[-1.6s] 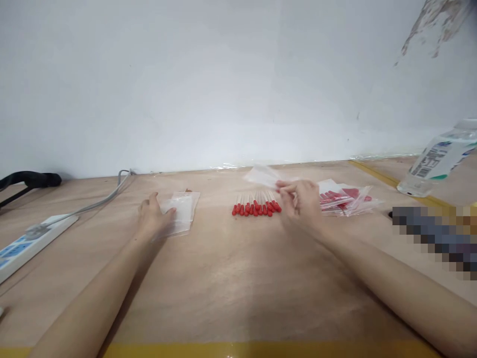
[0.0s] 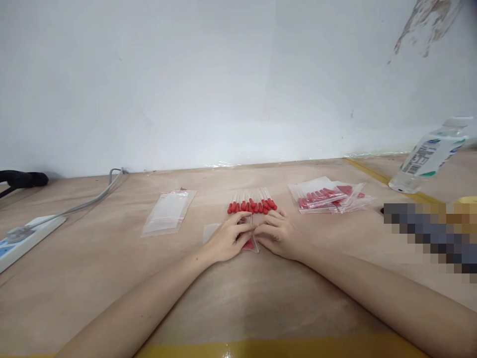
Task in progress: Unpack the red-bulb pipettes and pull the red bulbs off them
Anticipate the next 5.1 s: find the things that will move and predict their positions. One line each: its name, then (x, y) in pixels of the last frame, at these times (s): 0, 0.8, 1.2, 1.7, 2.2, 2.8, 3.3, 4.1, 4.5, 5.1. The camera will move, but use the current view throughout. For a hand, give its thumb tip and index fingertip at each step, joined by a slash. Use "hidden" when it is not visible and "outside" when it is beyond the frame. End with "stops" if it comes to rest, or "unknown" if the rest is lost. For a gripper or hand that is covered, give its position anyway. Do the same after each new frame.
bunch of red-bulb pipettes: hidden hidden hidden hidden hidden hidden (251, 223) (284, 179) (257, 198) (249, 203)
left hand: (251, 233)/(260, 233) (251, 235)/(253, 239) (250, 237)/(246, 242) (234, 221)/(243, 225) (238, 254)/(239, 222) (238, 254)/(237, 221) stops
right hand: (259, 235)/(257, 235) (258, 239)/(257, 241) (258, 235)/(259, 242) (261, 239)/(256, 238) (250, 233)/(252, 238) (244, 234)/(238, 233) (251, 229)/(245, 223) (291, 176)/(290, 170) (261, 197)/(253, 195) (244, 207)/(247, 202)

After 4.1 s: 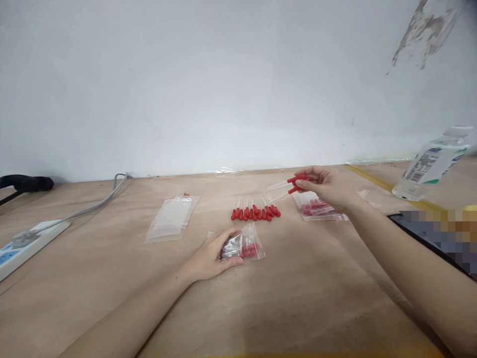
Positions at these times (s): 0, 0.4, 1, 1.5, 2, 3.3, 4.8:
clear zip bag: (238, 245) (239, 244) (238, 244) (238, 245) (238, 246) (226, 247) (228, 252)
bunch of red-bulb pipettes: (288, 186) (261, 204) (253, 209) hidden hidden hidden hidden
bunch of red-bulb pipettes: (244, 251) (244, 251) (244, 251) (244, 251) (249, 248) (238, 209) (234, 209)
left hand: (242, 260)/(241, 231) (241, 260)/(240, 230) (241, 260)/(240, 230) (242, 261)/(240, 229) (242, 259)/(241, 230) (244, 273)/(256, 249) (228, 206)/(225, 210)
right hand: (295, 182)/(294, 177) (265, 203)/(257, 201) (247, 213)/(250, 208) (258, 250)/(258, 249) (257, 255)/(256, 249) (239, 213)/(228, 208) (330, 205)/(323, 203)

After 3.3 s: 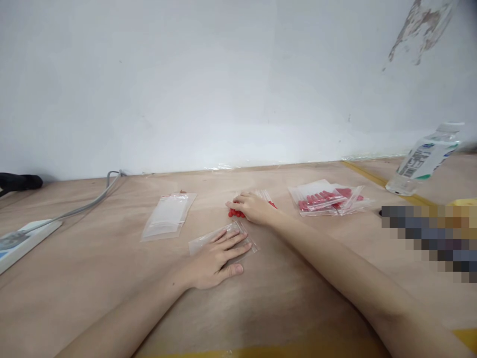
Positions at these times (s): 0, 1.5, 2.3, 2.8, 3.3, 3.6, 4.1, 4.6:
clear zip bag: (224, 245) (226, 250) (172, 217) stops
clear zip bag: hidden (331, 197) (335, 195) (286, 238) (268, 243) (271, 250) stops
left hand: (242, 270)/(253, 246) (225, 203)/(222, 207) (168, 209)/(158, 206) (244, 243)/(240, 242) (253, 243)/(242, 226) (254, 245)/(239, 222) (244, 232)/(238, 218) (246, 240)/(249, 241)
right hand: (236, 211)/(225, 206) (326, 201)/(319, 199) (339, 193)/(329, 187) (263, 241)/(261, 248) (256, 234)/(251, 234) (249, 235)/(236, 240) (254, 231)/(249, 236) (254, 233)/(249, 239)

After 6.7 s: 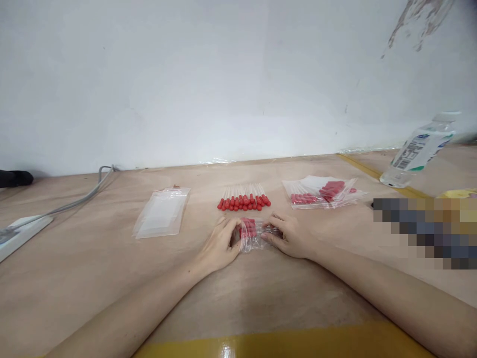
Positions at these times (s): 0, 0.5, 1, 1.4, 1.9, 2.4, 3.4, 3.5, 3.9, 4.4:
bunch of red-bulb pipettes: (247, 230) (242, 233) (184, 179) (214, 197) (215, 200) (213, 203) stops
bunch of red-bulb pipettes: hidden hidden (252, 224) (252, 224) (252, 224) (252, 224) (252, 224) (252, 224) (247, 230) (237, 230)
left hand: (241, 237)/(244, 231) (240, 237)/(243, 234) (182, 190)/(177, 187) (218, 200)/(211, 202) (215, 203)/(212, 204) (211, 204)/(207, 204) (243, 233)/(244, 223) (243, 234)/(245, 220) (244, 235)/(244, 229) (235, 234)/(232, 227)
right hand: (265, 235)/(264, 229) (265, 235)/(264, 229) (267, 235)/(265, 230) (267, 235)/(265, 229) (267, 236)/(265, 230) (267, 236)/(265, 230) (268, 243)/(264, 232) stops

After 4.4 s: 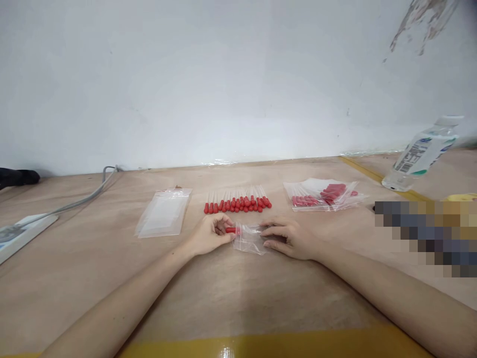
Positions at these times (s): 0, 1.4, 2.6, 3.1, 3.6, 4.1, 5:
clear zip bag: (255, 239) (253, 236) (251, 245) (252, 248) (160, 204) (164, 210) (161, 210)
clear zip bag: (303, 196) (303, 196) (303, 196) (303, 196) (302, 195) (308, 194) (258, 238)
bunch of red-bulb pipettes: (238, 231) (210, 203) (205, 204) stops
left hand: (236, 235)/(233, 228) (209, 206)/(217, 204) (243, 237)/(236, 220) (238, 244)/(240, 236) (156, 211)/(146, 209) (154, 211)/(149, 208) (242, 234)/(234, 217)
right hand: (268, 244)/(260, 237) (268, 244)/(262, 234) (268, 258)/(257, 235) (275, 229)/(269, 223) (307, 207)/(298, 203) (305, 197)/(300, 197) (245, 236)/(242, 228)

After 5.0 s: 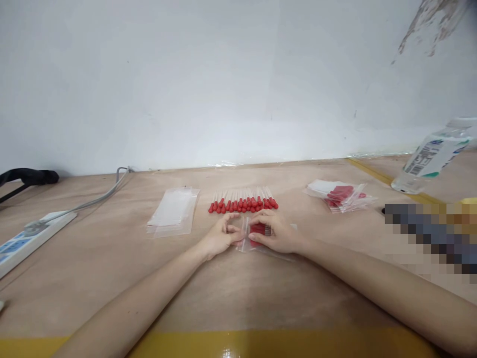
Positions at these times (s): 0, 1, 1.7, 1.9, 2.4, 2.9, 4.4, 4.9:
left hand: (250, 234)/(241, 217) (252, 242)/(245, 222) (248, 234)/(250, 238) (244, 233)/(246, 240) (239, 234)/(246, 235) (242, 236)/(250, 234) (249, 236)/(255, 232) (247, 236)/(257, 231)
right hand: (253, 235)/(250, 228) (250, 236)/(244, 237) (250, 230)/(250, 231) (250, 232)/(250, 233) (256, 230)/(250, 229) (273, 237)/(274, 230) (274, 238)/(266, 228) (275, 238)/(266, 230)

